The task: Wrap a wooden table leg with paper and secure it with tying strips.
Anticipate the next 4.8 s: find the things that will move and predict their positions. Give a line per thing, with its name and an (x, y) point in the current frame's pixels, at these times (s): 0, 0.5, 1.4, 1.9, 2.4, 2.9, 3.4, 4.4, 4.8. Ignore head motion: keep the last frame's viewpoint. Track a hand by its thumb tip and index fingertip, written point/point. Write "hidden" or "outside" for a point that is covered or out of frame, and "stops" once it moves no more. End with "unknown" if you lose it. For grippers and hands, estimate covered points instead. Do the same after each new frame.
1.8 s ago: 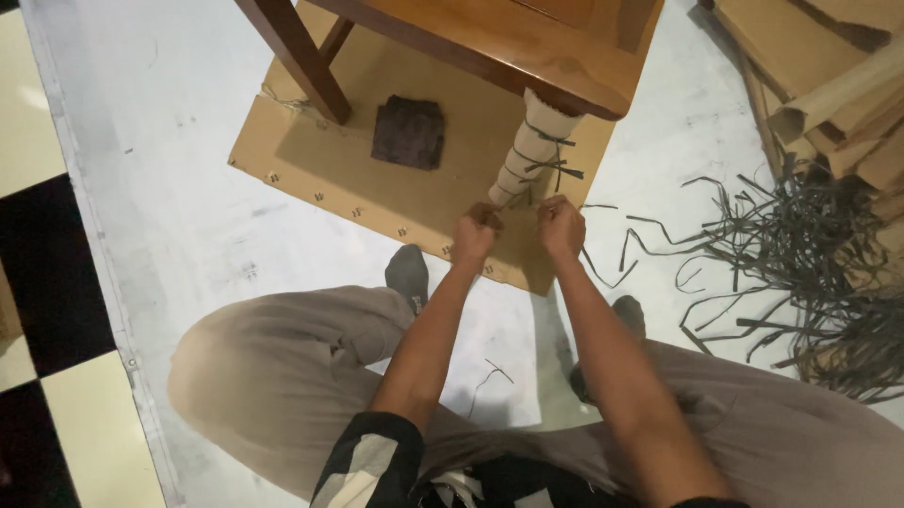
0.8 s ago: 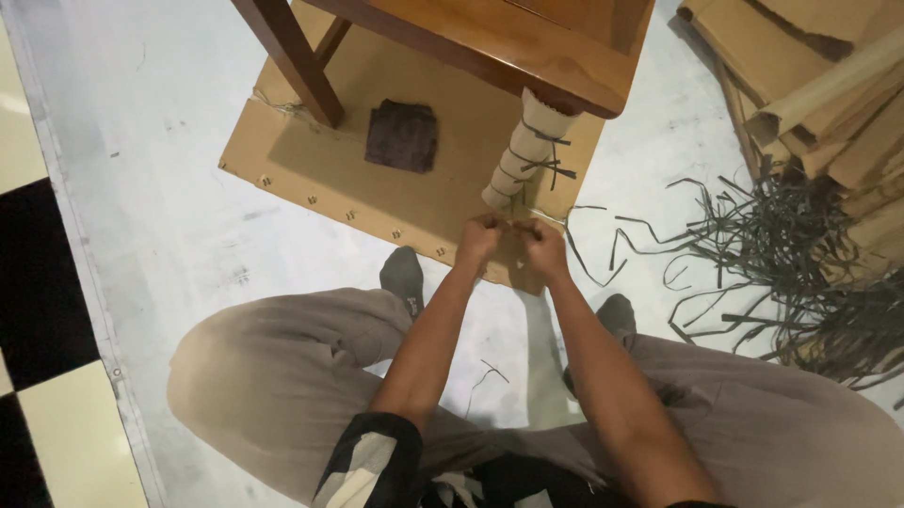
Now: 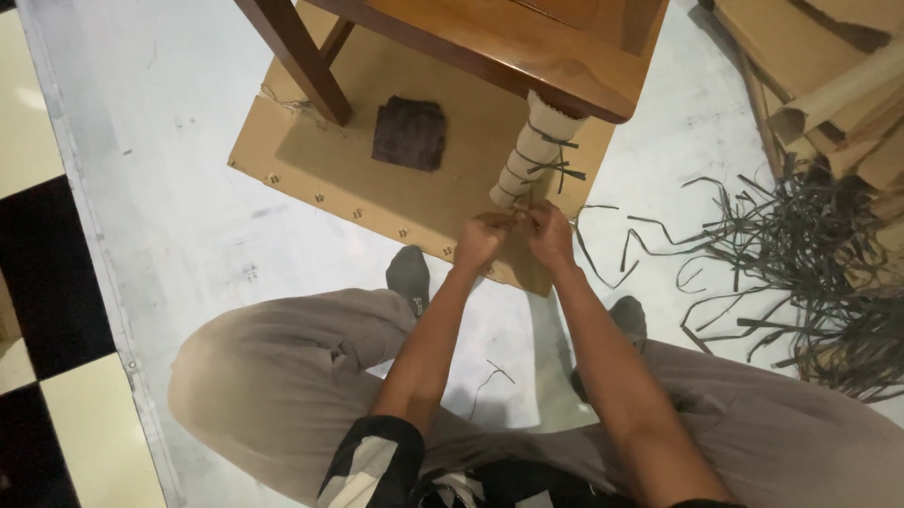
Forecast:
left hand: (507, 225)/(504, 235) (501, 207)/(508, 206) (514, 202)/(513, 203) (509, 208)/(511, 204) (506, 213)/(509, 210) (503, 204)/(504, 206) (501, 198)/(505, 197) (518, 197)/(525, 201) (524, 205)/(528, 202)
right hand: (523, 212)/(521, 216) (520, 212)/(525, 218) (525, 206)/(527, 209) (521, 212)/(519, 207) (522, 210)/(520, 207) (532, 206)/(526, 212) (531, 189)/(529, 190) (550, 195)/(545, 195) (612, 182)/(608, 176)

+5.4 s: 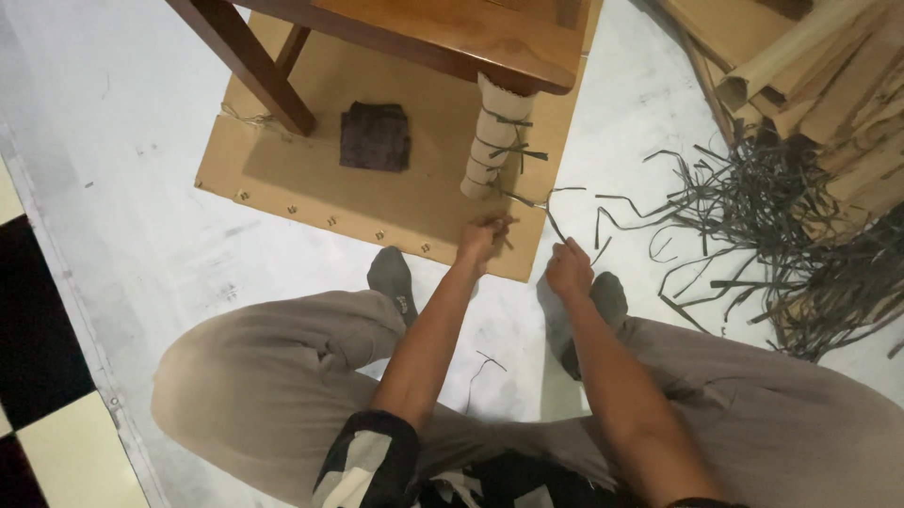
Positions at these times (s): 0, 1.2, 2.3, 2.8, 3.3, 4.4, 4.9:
dark green tying strip: (552, 220) (543, 215) (549, 204) (569, 153) (525, 150) (491, 182) (480, 199)
left hand: (500, 221)/(508, 215) (491, 199)/(496, 204) (470, 198)/(468, 208) (477, 192)/(457, 174) (483, 208)/(466, 168) (482, 206)/(465, 207) (481, 206)/(479, 206)
right hand: (557, 257)/(553, 250) (551, 258)/(557, 251) (544, 243)/(546, 247) (563, 198)/(561, 194) (516, 187)/(513, 191) (510, 227)/(505, 222) (482, 233)/(483, 231)

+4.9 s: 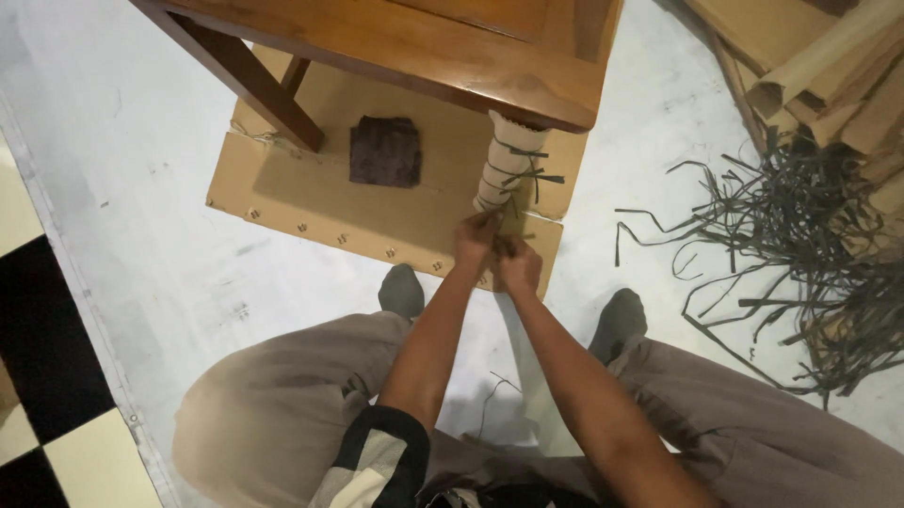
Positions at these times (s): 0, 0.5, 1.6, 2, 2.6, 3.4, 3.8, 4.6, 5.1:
left hand: (498, 216)/(497, 215) (498, 228)/(495, 228) (489, 238)/(492, 235) (485, 239)/(485, 237) (488, 230)/(489, 230) (473, 194)/(470, 197) (474, 190)/(470, 195) (475, 192)/(473, 196) (478, 188)/(478, 189)
right hand: (499, 243)/(500, 240) (498, 250)/(500, 242) (497, 230)/(500, 228) (501, 234)/(502, 230) (501, 237)/(493, 228) (503, 237)/(497, 229) (503, 233)/(503, 233) (507, 227)/(508, 230) (508, 221)/(511, 221)

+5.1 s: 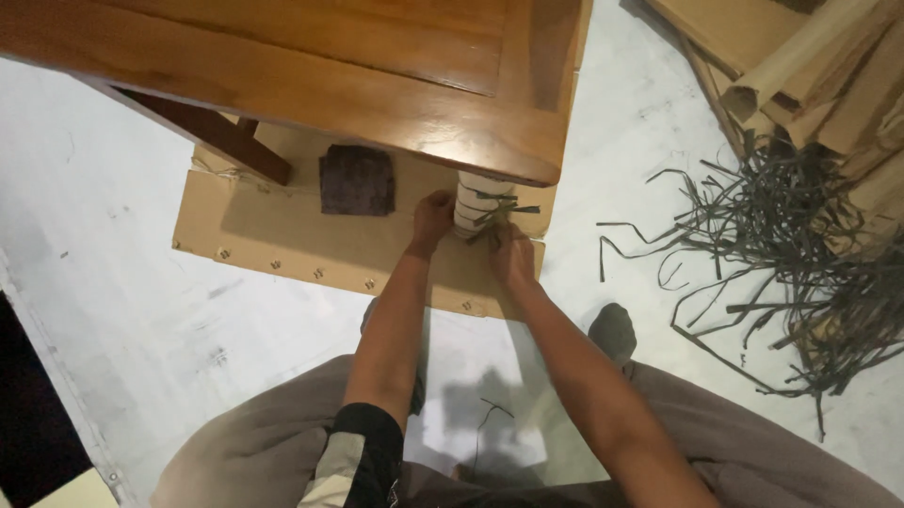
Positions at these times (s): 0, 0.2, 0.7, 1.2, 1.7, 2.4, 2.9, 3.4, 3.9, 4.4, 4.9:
left hand: (457, 199)/(458, 198) (455, 200)/(459, 198) (450, 211)/(451, 207) (479, 249)/(474, 247) (472, 239)/(471, 246) (474, 241)/(475, 249) (473, 264)/(477, 246) (459, 259)/(461, 252) (456, 244)/(459, 242) (466, 259)/(470, 240) (468, 269)/(473, 254)
right hand: (490, 233)/(493, 232) (500, 237)/(502, 238) (493, 247)/(486, 243) (485, 254)/(483, 252) (482, 255)/(484, 254) (487, 249)/(488, 251) (488, 248)/(484, 245) (492, 253)/(488, 248) (519, 227)/(514, 232) (513, 240)/(510, 232) (493, 254)/(483, 243)

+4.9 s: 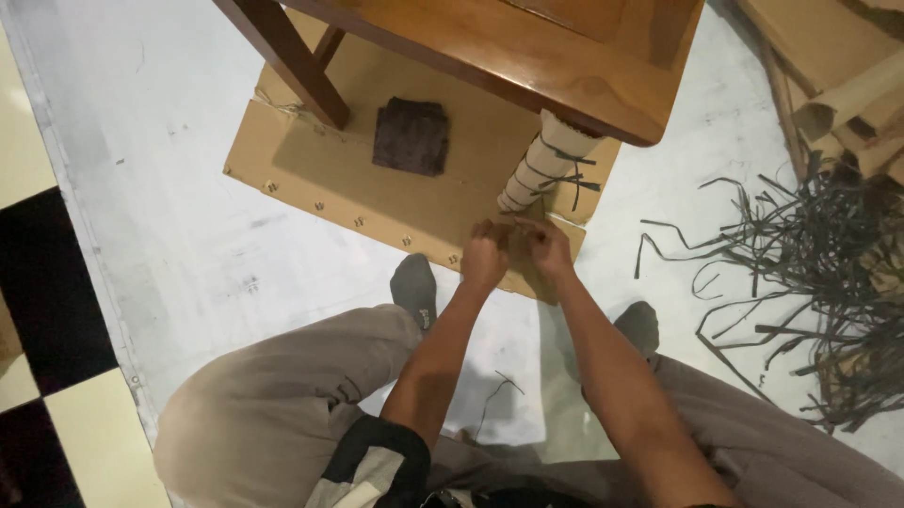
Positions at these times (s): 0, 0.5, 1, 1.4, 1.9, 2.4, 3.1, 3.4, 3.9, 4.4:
left hand: (500, 248)/(506, 234) (499, 237)/(497, 226) (507, 217)/(505, 221) (505, 219)/(506, 222) (507, 217)/(506, 222) (504, 221)/(509, 223) (506, 231)/(508, 226) (508, 223)/(508, 223) (503, 213)/(505, 213) (517, 223)/(516, 226)

